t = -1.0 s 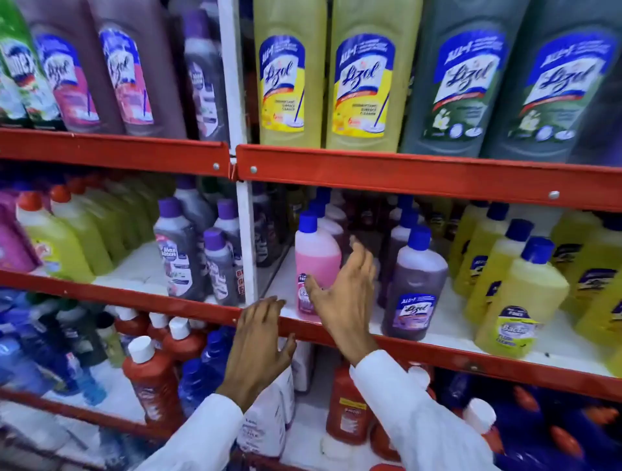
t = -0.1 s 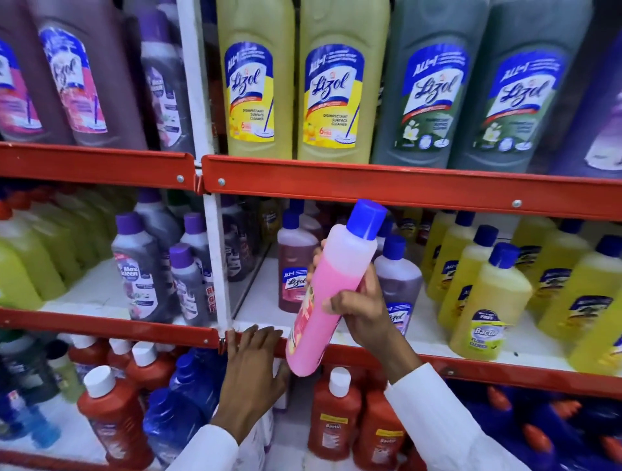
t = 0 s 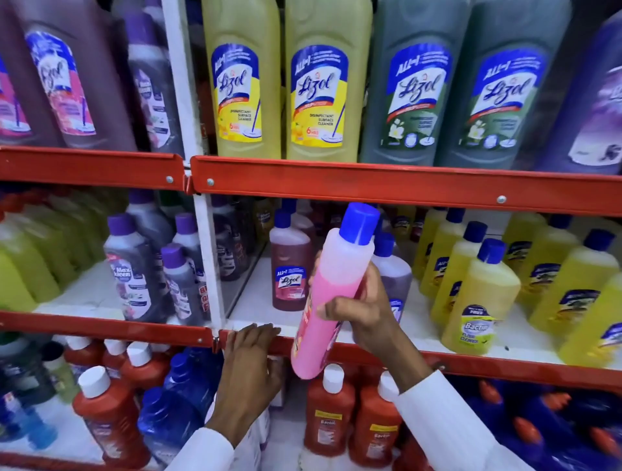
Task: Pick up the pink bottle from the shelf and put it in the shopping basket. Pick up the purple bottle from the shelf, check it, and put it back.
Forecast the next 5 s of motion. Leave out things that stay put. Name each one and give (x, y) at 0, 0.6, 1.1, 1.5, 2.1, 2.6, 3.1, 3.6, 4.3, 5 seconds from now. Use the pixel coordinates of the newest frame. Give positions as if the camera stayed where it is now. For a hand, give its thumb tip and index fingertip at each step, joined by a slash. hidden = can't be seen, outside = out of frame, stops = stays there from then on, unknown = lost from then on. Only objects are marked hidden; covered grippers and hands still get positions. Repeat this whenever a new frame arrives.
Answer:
pink bottle with blue cap: (332, 291) outside outside stops
purple Lizol bottle: (392, 278) (392, 278) (392, 278) (392, 278) (392, 278) (391, 281) (436, 295) (394, 267) (378, 287) (383, 290)
left hand: (274, 360)/(278, 330) outside outside outside (352, 348)/(348, 328) (344, 345)/(340, 350) (344, 352)/(340, 354) (343, 345)/(341, 354) (345, 345)/(343, 348) (368, 355)/(364, 342)
right hand: (320, 311)/(319, 261) outside/(434, 448) outside outside (379, 319)/(408, 291) (360, 279)/(408, 263) (456, 291)/(404, 250) (359, 278)/(413, 248) (346, 280)/(397, 268) (397, 308)/(437, 286)

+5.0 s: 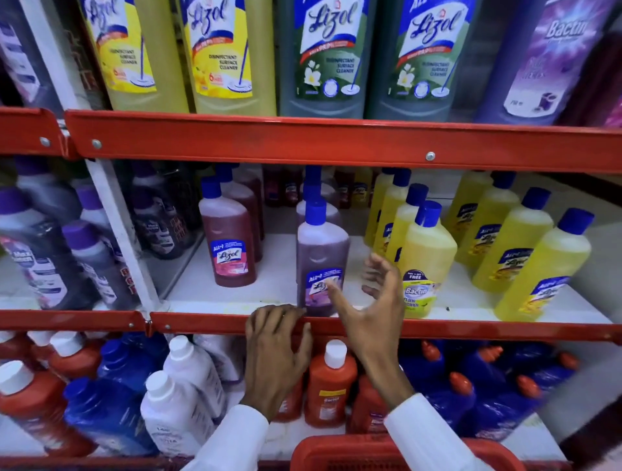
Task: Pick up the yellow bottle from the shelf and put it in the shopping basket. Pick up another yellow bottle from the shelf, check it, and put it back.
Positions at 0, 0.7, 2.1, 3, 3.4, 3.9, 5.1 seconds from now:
yellow Bactin bottle: (424, 262) (452, 254) (470, 433) outside outside hidden hidden
yellow Lizol bottle: (544, 267) (544, 267) (544, 267) (544, 267) (544, 267) (539, 264) (593, 260)
left hand: (306, 328)/(303, 315) (379, 341)/(380, 313) outside/(456, 441) outside (475, 390)/(486, 373) (486, 327)/(471, 307) (471, 335)/(470, 321)
right hand: (330, 279)/(372, 254) (423, 262)/(447, 244) (462, 461)/(463, 402) outside (506, 388)/(501, 369) (515, 272)/(570, 261) (565, 267)/outside

